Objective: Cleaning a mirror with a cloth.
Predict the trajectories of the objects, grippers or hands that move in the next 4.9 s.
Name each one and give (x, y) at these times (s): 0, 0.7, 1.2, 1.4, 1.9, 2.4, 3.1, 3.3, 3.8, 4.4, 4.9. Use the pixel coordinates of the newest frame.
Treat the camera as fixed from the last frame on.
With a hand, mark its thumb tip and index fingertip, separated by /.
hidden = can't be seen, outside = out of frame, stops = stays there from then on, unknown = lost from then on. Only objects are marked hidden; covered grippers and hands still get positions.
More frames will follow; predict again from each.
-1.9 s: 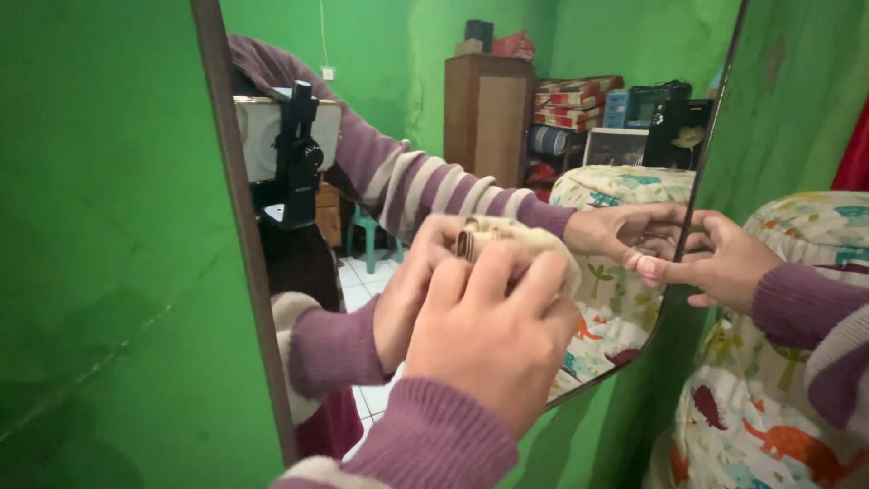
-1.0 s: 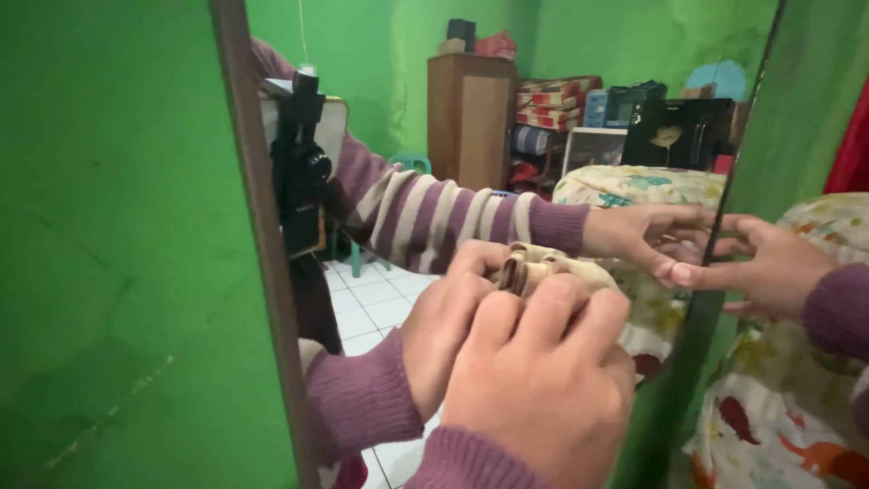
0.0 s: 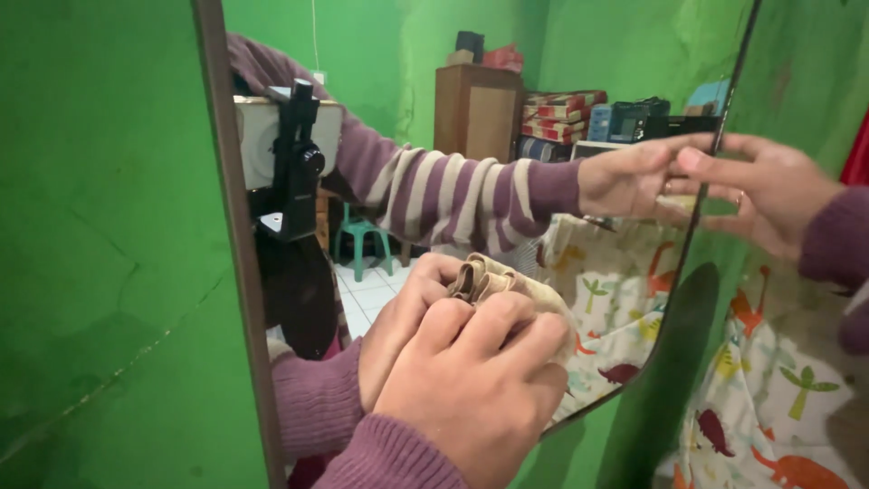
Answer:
beige cloth: (516, 299) (514, 279) (515, 287) (509, 288) (512, 299) (516, 298) (536, 97) (522, 87) (515, 79) (505, 71) (487, 309)
left hand: (493, 339)/(509, 299) (522, 364)/(539, 373) (526, 386)/(536, 376) (521, 397)/(517, 377) (517, 402)/(520, 379) (477, 319)/(501, 297) (496, 152)/(528, 151) (499, 161)/(529, 157) (509, 160)/(526, 155) (497, 149)/(521, 140) (424, 323)/(477, 310)
right hand: (688, 157)/(682, 151) (690, 144)/(696, 131) (687, 152)/(694, 141) (683, 156)/(678, 140) (685, 161)/(687, 143) (691, 157)/(688, 143) (681, 152)/(673, 145) (681, 156)/(670, 144) (667, 249)/(681, 222) (670, 250)/(686, 226) (669, 243)/(685, 222)

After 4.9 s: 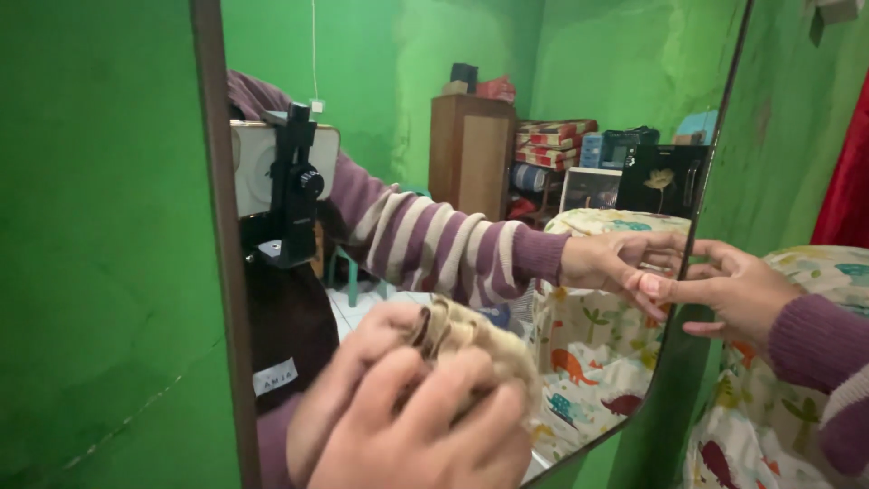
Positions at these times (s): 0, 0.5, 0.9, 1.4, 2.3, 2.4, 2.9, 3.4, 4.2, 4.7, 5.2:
beige cloth: (482, 353) (480, 360) (484, 359) (441, 112) (428, 324) (428, 320) (458, 369) (462, 68) hidden hidden hidden
left hand: (422, 367)/(472, 353) (420, 360)/(470, 359) (441, 375)/(477, 351) (476, 194)/(487, 203) (471, 411)/(472, 392) (472, 411)/(473, 390) (457, 435)/(470, 404) (439, 110)/(465, 134) (650, 263)/(693, 261) (637, 261)/(696, 262) (649, 274)/(698, 268)
right hand: (656, 280)/(671, 260) (655, 281)/(666, 257) (654, 284)/(667, 261) (656, 281)/(675, 254) (668, 248)/(661, 258) (665, 251)/(661, 260) (661, 257)/(671, 260) (656, 261)/(664, 260) (656, 269)/(665, 268) stops

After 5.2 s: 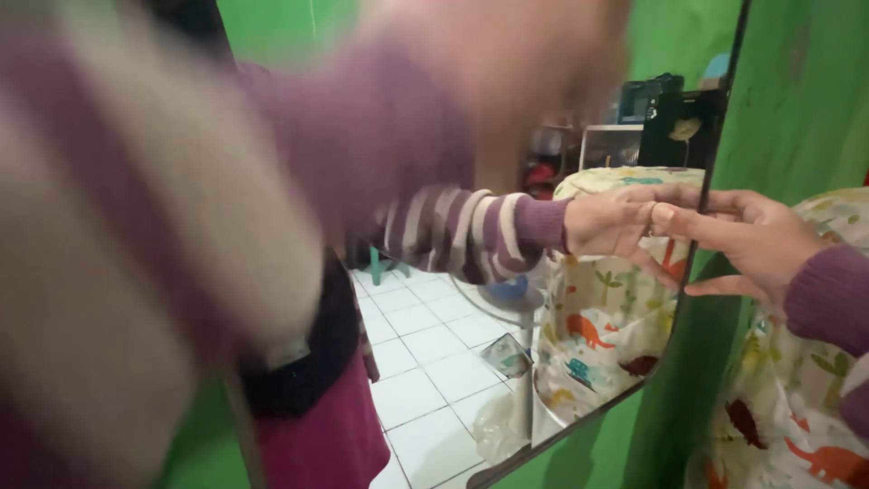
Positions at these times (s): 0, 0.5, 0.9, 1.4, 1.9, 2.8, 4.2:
beige cloth: hidden hidden (554, 303) (440, 154) (401, 145) (424, 269) (393, 288)
left hand: (656, 214)/(712, 205) (655, 221)/(710, 211) (530, 362)/(528, 340) (456, 229)/(486, 204) (446, 218)/(462, 201) (456, 352)/(466, 334) (446, 379)/(452, 346)
right hand: (666, 212)/(677, 214) (671, 209)/(688, 206) (687, 210)/(700, 207) (671, 200)/(674, 200) (674, 201)/(673, 205) (610, 230)/(657, 72) (641, 172)/(629, 232)

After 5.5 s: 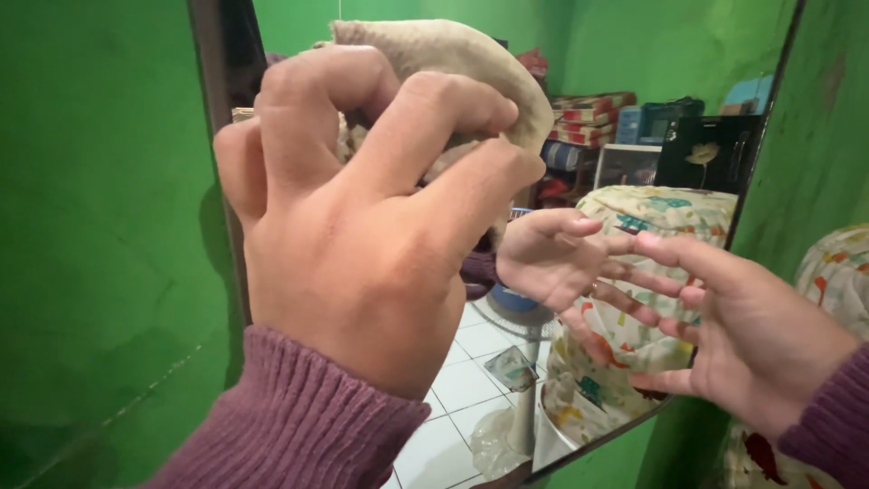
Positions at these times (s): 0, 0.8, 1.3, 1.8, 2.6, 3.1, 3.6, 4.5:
beige cloth: (441, 88) hidden hidden (503, 349) (464, 41) (486, 195) (459, 190) (479, 294)
right hand: (656, 238)/(631, 246) (642, 260)/(652, 262) (678, 240)/(721, 200) (673, 245)/(718, 200) (674, 242)/(722, 197) (678, 239)/(724, 203) (671, 246)/(752, 158) (630, 230)/(655, 129)

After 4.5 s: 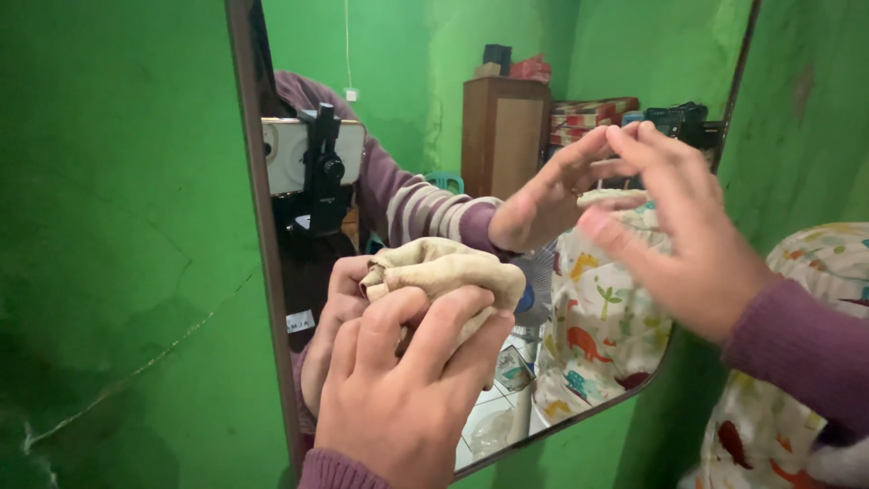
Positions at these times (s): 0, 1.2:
left hand: (474, 364)/(500, 317) (470, 376)/(498, 336)
right hand: (593, 227)/(618, 133) (622, 230)/(703, 215)

